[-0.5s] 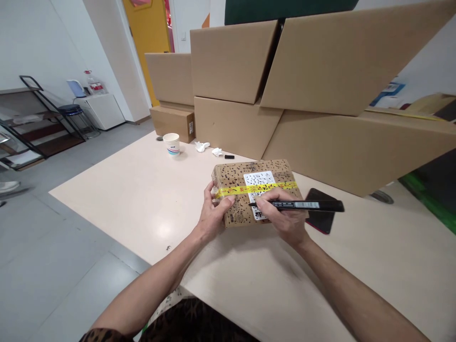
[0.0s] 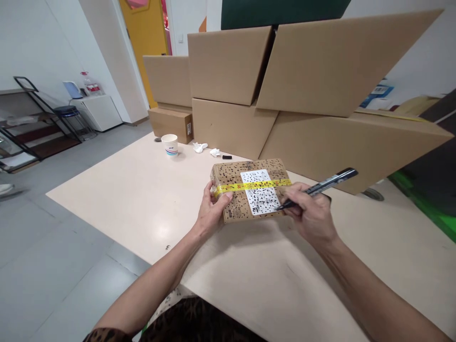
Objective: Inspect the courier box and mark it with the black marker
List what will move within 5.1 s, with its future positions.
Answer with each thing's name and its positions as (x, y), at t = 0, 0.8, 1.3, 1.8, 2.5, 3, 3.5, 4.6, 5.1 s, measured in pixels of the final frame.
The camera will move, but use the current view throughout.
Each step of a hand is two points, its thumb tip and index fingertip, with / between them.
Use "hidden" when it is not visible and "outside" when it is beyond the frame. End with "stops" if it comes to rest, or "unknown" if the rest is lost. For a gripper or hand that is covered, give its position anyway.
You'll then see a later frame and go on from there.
speckled cardboard courier box with yellow tape: (254, 190) (249, 190) (248, 188) (248, 188) (248, 188) (248, 188) (248, 188) (245, 187) (238, 175)
black marker pen: (318, 188) (298, 244) stops
smartphone with red edges: (326, 199) (326, 199) (315, 205) (314, 200) (288, 260) (275, 247) (379, 225) (326, 236) (450, 318)
left hand: (232, 190)/(215, 180) (225, 178)/(221, 177) unknown
right hand: (283, 188)/(292, 204) (289, 228)/(312, 246) (290, 196)/(321, 189) (302, 191)/(312, 192) (260, 204)/(261, 184) (252, 200)/(253, 183) (339, 197)/(341, 192) (296, 195)/(285, 197) (345, 176)/(306, 162)

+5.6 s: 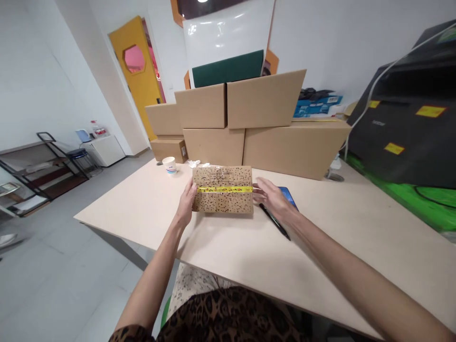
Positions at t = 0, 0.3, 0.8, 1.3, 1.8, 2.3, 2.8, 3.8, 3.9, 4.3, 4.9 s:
speckled cardboard courier box with yellow tape: (223, 190) (223, 185) (227, 181) (234, 200) (241, 205) (243, 205) (258, 214) (241, 193) (238, 193) (241, 189) (246, 188)
black marker pen: (276, 222) (267, 211) (270, 205) (277, 193) (277, 193) (277, 193) (277, 193) (277, 193) (277, 193) hidden hidden
left hand: (196, 183)/(196, 174) (204, 190)/(199, 181) (208, 186)/(206, 182) (197, 180)/(191, 172) (189, 197)/(205, 189) unknown
right hand: (257, 182)/(252, 180) (270, 219)/(262, 207) (250, 192)/(243, 183) (264, 171)/(258, 170) (258, 191)/(250, 191) (249, 201)/(244, 203) (269, 200)/(249, 191) (262, 198)/(256, 192) (260, 198)/(252, 194) (259, 201)/(252, 191) (255, 195)/(259, 190)

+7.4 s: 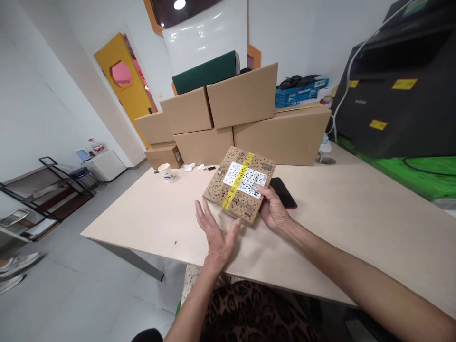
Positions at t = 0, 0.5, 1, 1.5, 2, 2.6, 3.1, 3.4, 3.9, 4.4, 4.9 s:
speckled cardboard courier box with yellow tape: (240, 182) (233, 180) (205, 184) (213, 187) (218, 191) stops
black marker pen: hidden hidden (258, 191) (256, 192) (271, 171) (263, 178) (245, 192) (242, 192) (243, 194) (249, 187) (264, 187)
left hand: (238, 219)/(203, 199) (220, 205)/(197, 189) (194, 199)/(187, 193) (198, 200)/(191, 194) (202, 203)/(193, 195) stops
right hand: (255, 186)/(257, 183) (246, 196)/(248, 183) (261, 192)/(254, 192) (260, 189)/(257, 194) (266, 168)/(264, 158) (250, 180)/(253, 181) (232, 188)/(239, 196) (228, 189)/(235, 196) (227, 192)/(235, 200) (233, 183)/(242, 192) (249, 183)/(252, 186)

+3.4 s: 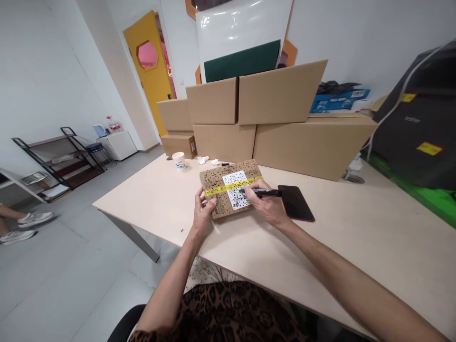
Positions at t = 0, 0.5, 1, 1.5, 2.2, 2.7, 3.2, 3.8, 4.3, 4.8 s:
speckled cardboard courier box with yellow tape: (233, 189) (233, 189) (233, 188) (234, 187) (238, 183) (236, 186) (223, 187) stops
black marker pen: (264, 192) (265, 194) (274, 188) (288, 191) (272, 208) stops
smartphone with red edges: (296, 202) (296, 202) (296, 202) (296, 202) (290, 198) (295, 198) (262, 182) (237, 186) (296, 184) (293, 196)
left hand: (214, 199)/(203, 187) (214, 198)/(203, 187) (214, 198)/(203, 187) (214, 197)/(202, 187) (214, 187)/(213, 184) (209, 179)/(206, 182) (253, 203)/(252, 196) (242, 200)/(242, 192) (214, 194)/(217, 188) (195, 184)/(195, 180)
right hand: (246, 186)/(251, 195) (245, 189)/(251, 199) (253, 181)/(259, 192) (268, 184)/(270, 188) (279, 199)/(293, 191) (285, 198)/(297, 194) (267, 181)/(268, 172) (243, 184)/(246, 177) (300, 180)/(308, 182) (298, 195)/(301, 196)

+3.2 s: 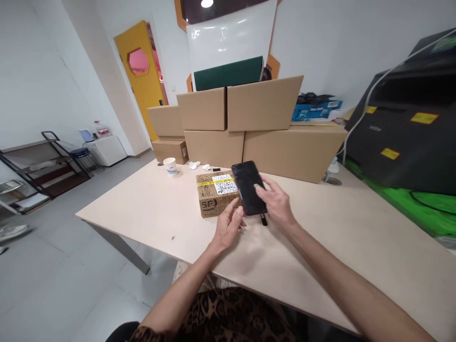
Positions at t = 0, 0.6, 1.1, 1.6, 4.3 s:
smartphone with red edges: (249, 187) (228, 191) (283, 188) (281, 200) (279, 199)
left hand: (242, 208)/(242, 201) (232, 205)/(233, 197) (205, 200)/(208, 193) (187, 190)/(187, 187) (203, 200)/(199, 188)
right hand: (255, 186)/(256, 177) (233, 189)/(236, 182) (286, 184)/(294, 186) (285, 198)/(288, 199) (259, 190)/(250, 190)

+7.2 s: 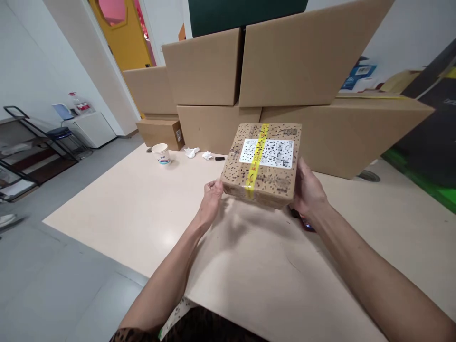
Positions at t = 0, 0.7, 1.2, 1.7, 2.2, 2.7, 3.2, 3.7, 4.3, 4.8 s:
speckled cardboard courier box with yellow tape: (262, 163) (245, 170) (253, 167) (250, 161) (242, 181) (255, 171) (246, 169) (252, 177) (252, 188) (258, 186)
left hand: (216, 179)/(229, 182) (219, 182)/(202, 158) (226, 185)/(214, 167) (213, 184)/(210, 161) (205, 179)/(206, 160) (223, 187)/(220, 165) (225, 188)/(235, 174) (232, 196)/(237, 172) (232, 222)/(224, 165) (217, 170)/(232, 154)
right hand: (292, 154)/(274, 157) (293, 156)/(272, 169) (276, 166)/(264, 165) (296, 155)/(272, 168) (300, 156)/(281, 162) (282, 164)/(272, 167) (269, 173)/(261, 176) (276, 172)/(263, 173) (285, 175)/(277, 151) unknown

